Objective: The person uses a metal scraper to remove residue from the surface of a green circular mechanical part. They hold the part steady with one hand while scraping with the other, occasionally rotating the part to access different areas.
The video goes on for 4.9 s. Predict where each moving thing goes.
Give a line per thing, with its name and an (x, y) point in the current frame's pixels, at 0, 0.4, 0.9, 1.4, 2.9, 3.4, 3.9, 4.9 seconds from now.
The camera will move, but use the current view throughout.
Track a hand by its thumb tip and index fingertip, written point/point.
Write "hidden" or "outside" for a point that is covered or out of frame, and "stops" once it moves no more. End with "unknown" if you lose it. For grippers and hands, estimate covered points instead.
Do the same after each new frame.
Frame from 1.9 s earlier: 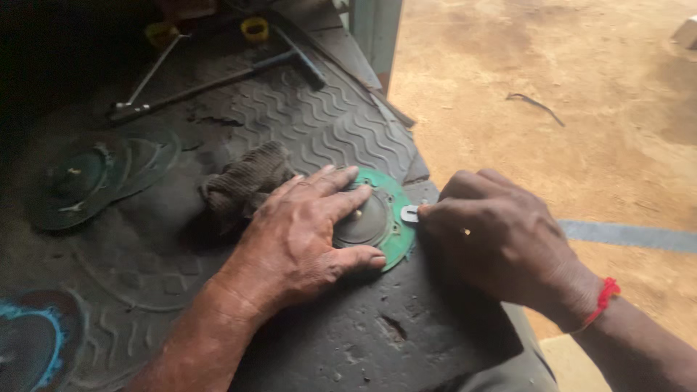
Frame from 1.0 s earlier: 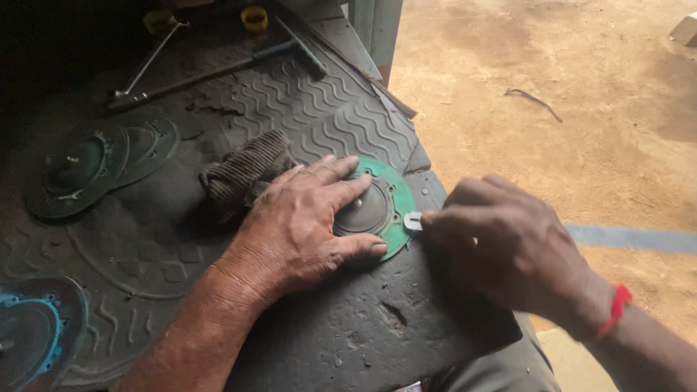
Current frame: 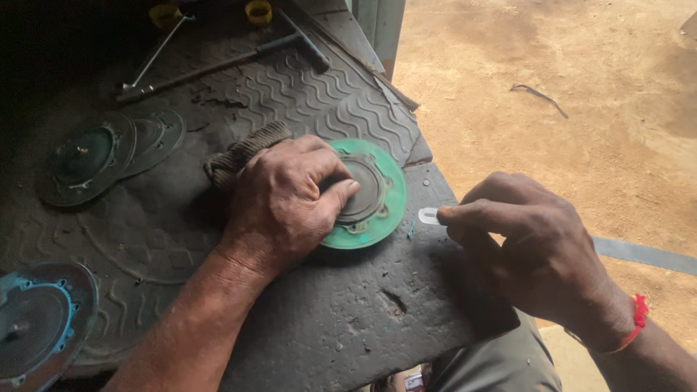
green circular mechanical disc: (362, 194) (360, 201) (358, 200) (353, 199) (359, 203) (356, 199) (364, 209) (370, 197)
long flat metal scraper blade: (601, 247) (571, 235) (553, 219) (549, 220) (607, 236) (648, 244) (696, 254) (583, 275)
left hand: (350, 186)/(339, 186) (378, 243)/(362, 164) (380, 240)/(365, 164) (379, 239)/(365, 162) (375, 227)/(363, 165) (359, 211)/(352, 166) (352, 206)/(352, 178) (367, 188)/(350, 174)
right hand: (464, 234)/(447, 218) (444, 235)/(420, 224) (432, 229)/(414, 217) (420, 236)/(402, 215) (483, 208)/(472, 213) (416, 332)/(387, 291) (525, 167)/(508, 167) (479, 174)/(484, 176)

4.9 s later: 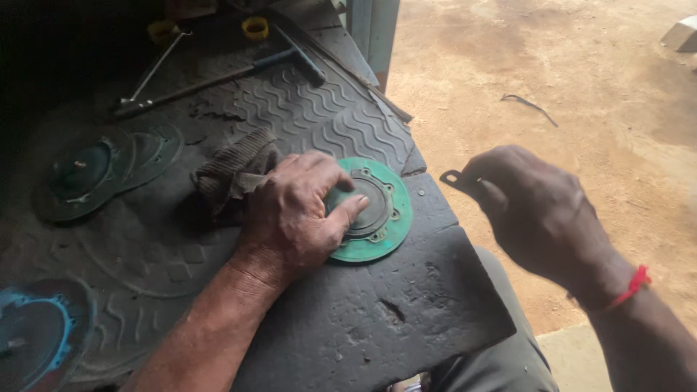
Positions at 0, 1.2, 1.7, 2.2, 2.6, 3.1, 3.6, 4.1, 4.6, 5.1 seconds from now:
long flat metal scraper blade: (573, 285) (556, 232) (569, 263) (613, 271) (589, 252) (565, 260) (565, 268) (557, 256) (581, 240) (589, 255)
left hand: (361, 201)/(344, 187) (376, 255)/(352, 169) (376, 252)/(352, 164) (360, 202)/(356, 190) (401, 260)/(386, 180) (394, 258)/(381, 176) (394, 261)/(379, 177) (395, 260)/(380, 177) (383, 247)/(375, 193) (391, 256)/(380, 186)
right hand: (470, 187)/(475, 188) (423, 211)/(413, 201) (421, 231)/(408, 216) (455, 211)/(464, 194) (441, 204)/(442, 195) (432, 226)/(425, 227) (428, 229)/(414, 214) (418, 213)/(407, 208) (442, 191)/(434, 184) (442, 224)/(429, 214)

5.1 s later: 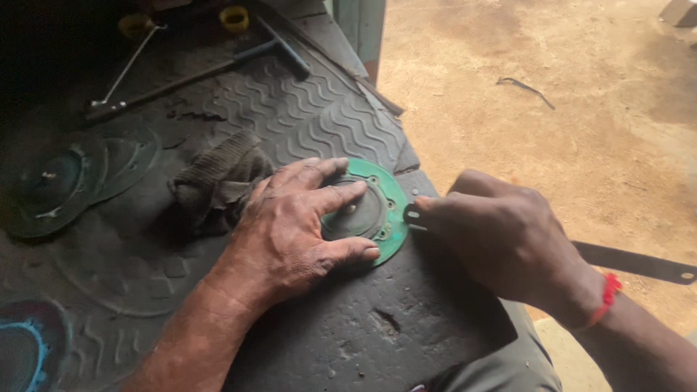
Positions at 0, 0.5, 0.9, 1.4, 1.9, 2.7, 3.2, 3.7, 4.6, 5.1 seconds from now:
long flat metal scraper blade: (582, 253) (608, 269) (579, 250) (572, 252) (540, 220) (542, 169) (541, 166) (540, 173) (550, 179) (543, 181)
right hand: (428, 223)/(414, 213) (439, 244)/(427, 226) (427, 205)/(418, 196) (420, 202)/(413, 195) (395, 173)/(395, 169) (420, 194)/(413, 182) (416, 204)/(402, 188) (420, 190)/(411, 186) (424, 197)/(420, 190) (421, 194)/(412, 194)

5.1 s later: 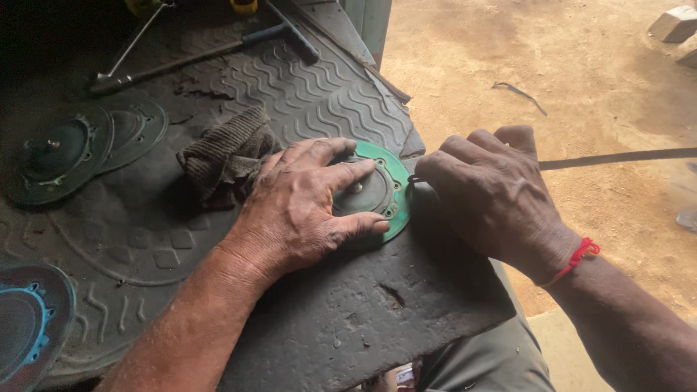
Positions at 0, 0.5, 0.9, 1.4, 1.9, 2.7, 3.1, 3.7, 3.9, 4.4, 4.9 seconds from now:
long flat metal scraper blade: (553, 164) (562, 179) (560, 206) (570, 286) (555, 180) (556, 190) (552, 204) (534, 214) (533, 218) (535, 218) (533, 212)
left hand: (382, 233)/(372, 161) (368, 217)/(365, 170) (368, 216)/(363, 170) (362, 195)/(353, 181) (397, 233)/(375, 153) (394, 240)/(373, 157) (393, 240)/(371, 157) (390, 237)/(370, 160) (390, 234)/(373, 157) (387, 233)/(380, 162) (387, 228)/(372, 203)
right hand: (431, 176)/(423, 176) (431, 194)/(425, 186) (434, 211)/(427, 201) (446, 206)/(438, 208) (432, 181)/(419, 173) (430, 203)/(420, 191) (424, 214)/(414, 199) (412, 248)/(399, 223) (411, 236)/(399, 218) (415, 235)/(401, 217) (417, 231)/(399, 215)

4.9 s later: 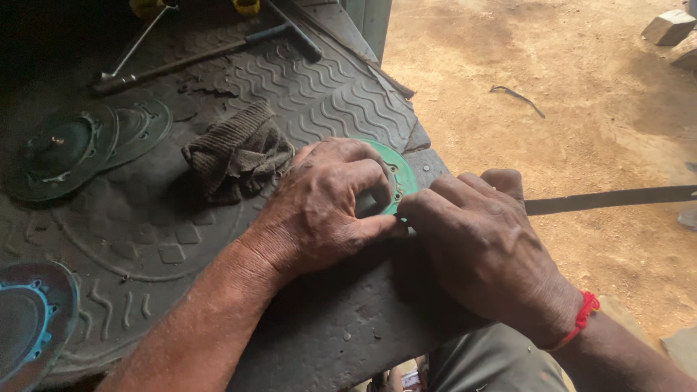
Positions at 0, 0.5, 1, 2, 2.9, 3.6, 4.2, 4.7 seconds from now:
green circular mechanical disc: (376, 187) (373, 192) (373, 192) (375, 195) (372, 197) (374, 195) (365, 196) (357, 183)
long flat metal scraper blade: (547, 206) (544, 216) (540, 219) (533, 220) (533, 223) (533, 226) (581, 260) (589, 234)
left hand: (395, 227)/(378, 202) (395, 228)/(379, 205) (396, 228)/(382, 205) (397, 226)/(384, 198) (400, 226)/(381, 202) (398, 228)/(377, 202) (375, 216)/(372, 187) (353, 172)/(334, 167)
right hand: (425, 229)/(407, 213) (423, 232)/(404, 221) (424, 232)/(407, 220) (419, 226)/(404, 217) (417, 221)/(403, 215) (418, 229)/(407, 215) (441, 191)/(434, 187) (446, 186)/(445, 181)

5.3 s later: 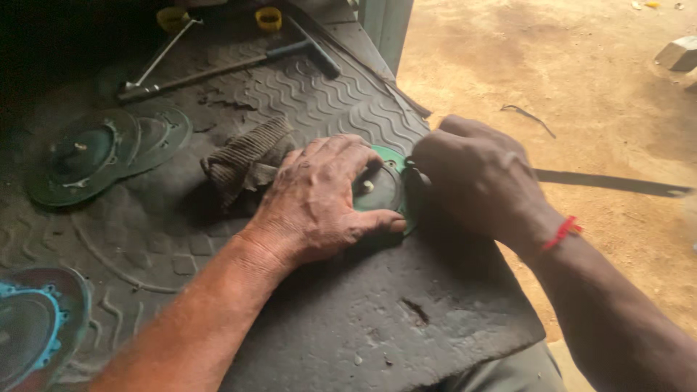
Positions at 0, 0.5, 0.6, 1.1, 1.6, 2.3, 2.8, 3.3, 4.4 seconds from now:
green circular mechanical disc: (372, 192) (373, 191) (378, 190) (374, 192) (370, 194) (376, 191) (376, 203) (379, 194) (385, 208)
long flat metal scraper blade: (550, 176) (560, 187) (565, 202) (583, 227) (579, 240) (639, 313) (649, 275) (640, 282) (618, 307)
left hand: (399, 229)/(374, 165) (396, 234)/(375, 149) (396, 240)/(377, 150) (392, 232)/(370, 156) (371, 191)/(369, 177) (374, 181)/(356, 176) (390, 223)/(380, 170) (373, 187)/(353, 181) (386, 197)/(364, 189)
right hand: (426, 166)/(429, 163) (430, 177)/(430, 179) (435, 186)/(436, 189) (442, 204)/(445, 213) (429, 202)/(434, 219) (523, 198)/(534, 187) (525, 224)/(516, 194) (481, 228)/(478, 207) (468, 239)/(461, 214)

